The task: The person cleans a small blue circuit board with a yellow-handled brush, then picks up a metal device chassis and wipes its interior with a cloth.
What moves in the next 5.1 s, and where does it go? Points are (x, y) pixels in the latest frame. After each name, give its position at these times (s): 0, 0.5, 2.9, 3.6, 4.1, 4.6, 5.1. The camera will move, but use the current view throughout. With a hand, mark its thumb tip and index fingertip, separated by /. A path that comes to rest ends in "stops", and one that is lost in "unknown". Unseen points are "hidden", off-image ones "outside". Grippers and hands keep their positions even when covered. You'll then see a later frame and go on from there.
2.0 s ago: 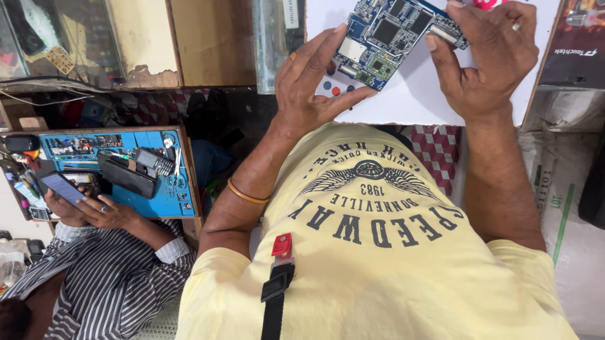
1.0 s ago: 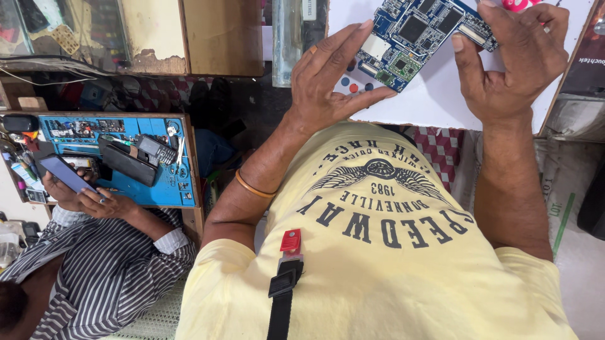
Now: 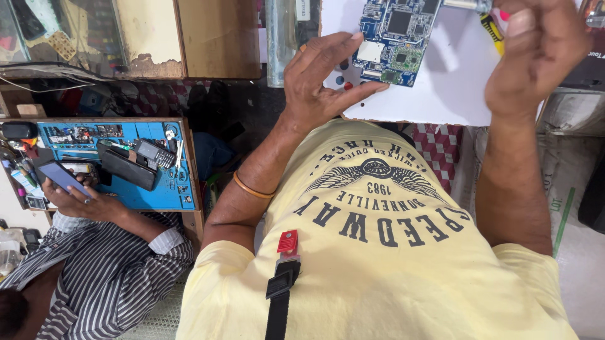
blue circuit board: (397, 34) (398, 33) (398, 60) stops
left hand: (381, 94)/(360, 43) (380, 89)/(361, 43) (130, 124)/(45, 114) (80, 165)/outside (237, 89)/(83, 3) (360, 32)/outside (320, 4)/outside
right hand: (507, 18)/(506, 5) (504, 10)/(508, 18) unknown

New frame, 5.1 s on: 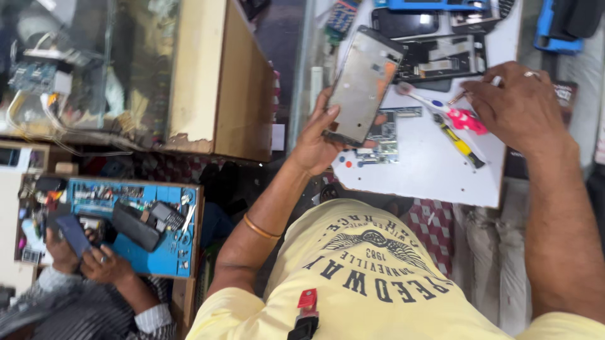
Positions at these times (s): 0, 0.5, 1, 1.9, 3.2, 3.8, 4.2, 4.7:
metal phone chassis: (364, 87) (350, 80) (383, 105) (385, 99) (385, 107) (384, 100) (379, 97) (379, 97)
copper-coloured precision screwdriver: (468, 92) (489, 93) (407, 127) (356, 146) (418, 78) (399, 144) (390, 155) (364, 155)
left hand: (332, 104)/(348, 84) (319, 99)/(347, 80) (333, 104)/(375, 102) (343, 111)/(377, 105) (349, 125)/(379, 109) (350, 124)/(370, 106) (337, 115)/(366, 95) (334, 107)/(367, 92)
right hand: (473, 97)/(467, 85) (495, 103)/(500, 99) (412, 135)/(420, 127) (385, 152)/(380, 135) (436, 102)/(434, 76) (411, 157)/(404, 148) (393, 163)/(392, 154) (373, 162)/(373, 151)

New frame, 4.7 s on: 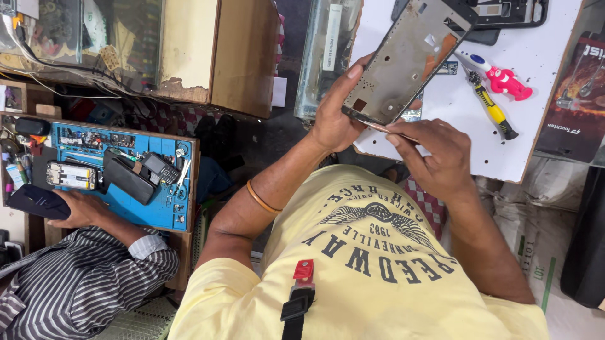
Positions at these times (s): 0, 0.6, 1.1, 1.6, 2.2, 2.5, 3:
metal phone chassis: (408, 59) (417, 66) (418, 75) (415, 76) (406, 65) stops
copper-coloured precision screwdriver: (392, 132) (398, 100) (478, 40) (482, 53) (436, 106) (416, 129) (397, 140)
left hand: (354, 67)/(394, 51) (361, 76)/(399, 65) (372, 98)/(406, 78) (371, 99)/(405, 80) (370, 98)/(395, 71) (359, 87)/(388, 62) (350, 74)/(391, 55)
right hand: (391, 137)/(393, 124) (404, 108)/(404, 104) (482, 60)/(488, 44) (491, 76)/(496, 59) (437, 116)/(436, 106) (418, 133)/(414, 127) (394, 146)/(394, 133)

